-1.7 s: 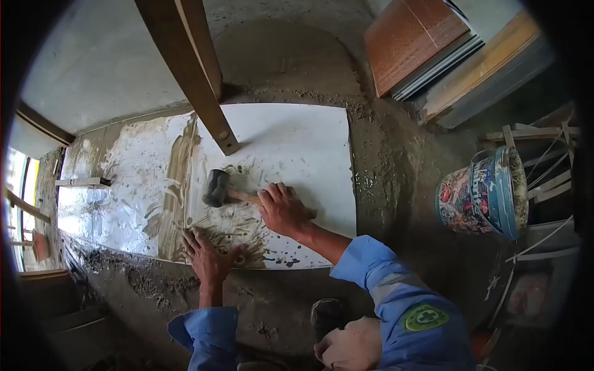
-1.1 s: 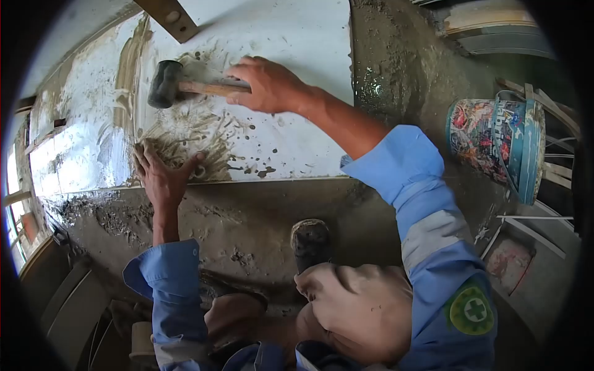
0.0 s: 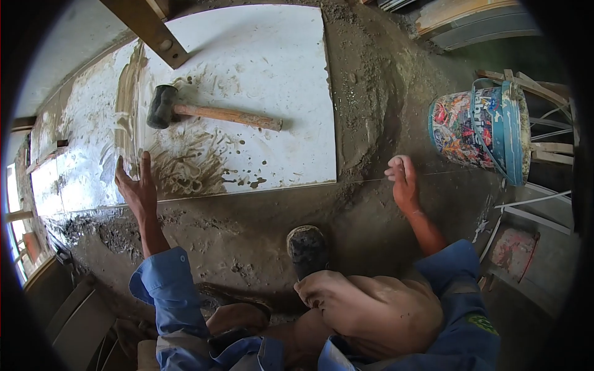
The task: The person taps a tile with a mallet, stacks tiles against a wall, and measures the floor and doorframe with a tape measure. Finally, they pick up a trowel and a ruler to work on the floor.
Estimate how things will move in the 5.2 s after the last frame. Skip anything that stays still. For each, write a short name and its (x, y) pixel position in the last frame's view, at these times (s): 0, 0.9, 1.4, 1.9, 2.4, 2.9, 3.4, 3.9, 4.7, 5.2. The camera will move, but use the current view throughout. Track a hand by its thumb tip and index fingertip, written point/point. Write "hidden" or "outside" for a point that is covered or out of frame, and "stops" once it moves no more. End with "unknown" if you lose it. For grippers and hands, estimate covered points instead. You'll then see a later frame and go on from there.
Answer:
left hand: (147, 154)/(119, 158) (143, 164)/(123, 166) (99, 212)/(97, 216) (106, 212)/(106, 218) (110, 214)/(109, 220) (112, 213)/(111, 219) (112, 214)/(111, 218) (112, 212)/(111, 216) (116, 205)/(112, 209) (117, 205)/(112, 209)
right hand: (396, 162)/(391, 165) (375, 179)/(377, 172) (377, 181)/(377, 180) (386, 172)/(382, 169) (385, 160)/(381, 159) (376, 166)/(377, 172) (371, 168)/(375, 173) (377, 159)/(384, 161) (372, 149)/(378, 151) (369, 146)/(373, 144)

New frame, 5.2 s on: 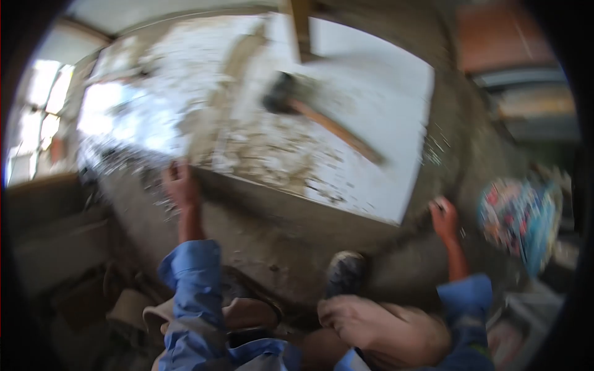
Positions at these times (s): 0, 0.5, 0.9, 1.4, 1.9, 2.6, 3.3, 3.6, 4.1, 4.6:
black rubber mallet with wooden handle: (311, 112) (311, 112) (311, 112) (311, 112) (311, 112) (311, 112) (311, 112) (313, 111) (309, 105) (286, 102)
left hand: (184, 160)/(175, 161) (185, 162)/(174, 164) (185, 164)/(174, 164) (196, 164)/(178, 159) (214, 166)/(187, 151) (214, 166)/(185, 151) unknown
right hand: (432, 205)/(436, 203) (434, 191)/(440, 199) (431, 187)/(437, 195) (424, 179)/(429, 188) (419, 177)/(425, 187) (409, 174)/(416, 183) (395, 166)/(401, 167) (350, 152)/(357, 134) (319, 129)/(322, 108) (293, 125)/(296, 107)

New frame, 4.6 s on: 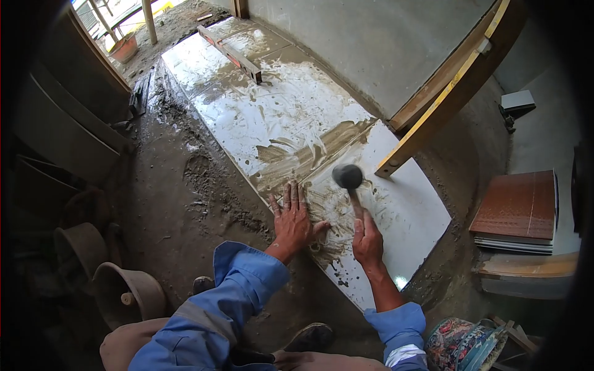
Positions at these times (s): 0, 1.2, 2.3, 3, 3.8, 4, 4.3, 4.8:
black rubber mallet with wooden handle: (355, 198) (344, 213) stops
right hand: (361, 221)/(366, 209) (355, 235)/(361, 222) (349, 239)/(356, 228) (348, 240)/(356, 229) stops

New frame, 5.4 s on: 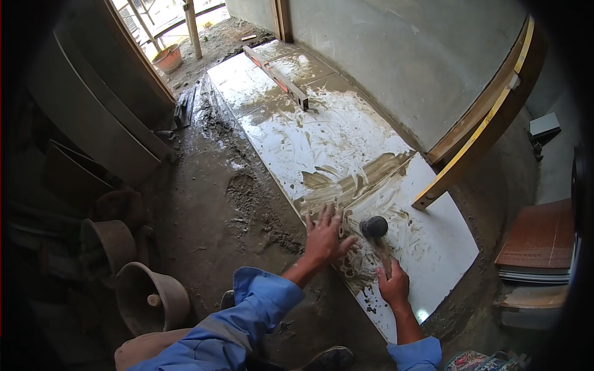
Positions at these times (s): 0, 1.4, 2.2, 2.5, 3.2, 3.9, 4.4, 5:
black rubber mallet with wooden handle: (381, 246) (380, 245) (381, 244) (380, 245) (424, 323) (404, 330) (394, 334) (393, 331)
left hand: (354, 241)/(335, 208) (342, 235)/(334, 205) (375, 286)/(365, 246) (376, 286)/(367, 246) (375, 310)/(400, 276) stops
right hand: (379, 269)/(389, 258) (381, 268)/(390, 258) (381, 268)/(390, 257) (382, 266)/(390, 257) (416, 336)/(419, 340) (401, 342)/(402, 347) (392, 346)/(393, 349) (391, 344)/(390, 349)

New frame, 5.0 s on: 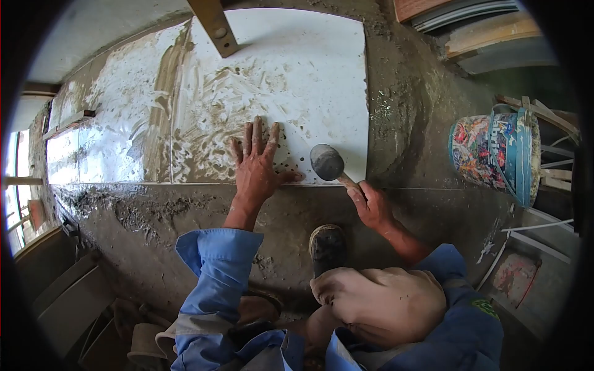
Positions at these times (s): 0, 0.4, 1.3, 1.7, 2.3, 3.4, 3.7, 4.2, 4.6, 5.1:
black rubber mallet with wooden handle: (341, 175) (331, 166) (334, 176) (326, 177) (332, 188) (335, 156) (339, 144) (330, 131) (320, 114) (293, 84)
left hand: (297, 176)/(277, 124) (276, 177)/(256, 126) (273, 173)/(256, 126) unknown
right hand: (351, 191)/(359, 194) (345, 181)/(351, 181) (345, 190)/(352, 190) (338, 191)/(349, 193) (342, 203)/(351, 203) (347, 169)/(357, 173) (352, 157)/(361, 161) (340, 148)/(351, 154) (334, 128)/(343, 136) (309, 96)/(321, 106)

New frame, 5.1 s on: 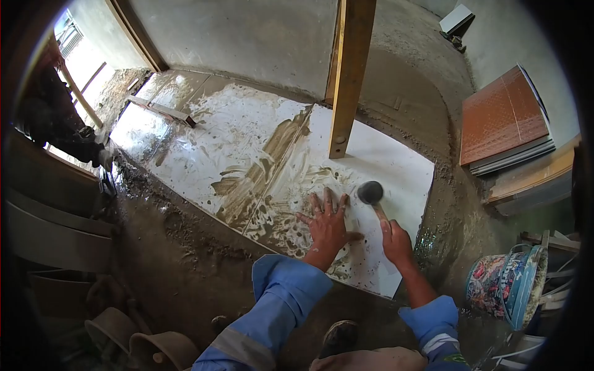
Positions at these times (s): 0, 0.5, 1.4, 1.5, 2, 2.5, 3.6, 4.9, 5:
black rubber mallet with wooden handle: (378, 209) (381, 184) (374, 182) (377, 182) (372, 189) (353, 199) (322, 171) stops
left hand: (361, 238)/(345, 195) (359, 226)/(345, 184) unknown
right hand: (384, 221)/(387, 230) (389, 201)/(386, 208) (380, 197)/(383, 205) (380, 199)/(381, 206) (376, 210)/(384, 207) (359, 219)/(366, 213) outside/(397, 370) outside (507, 370)/outside

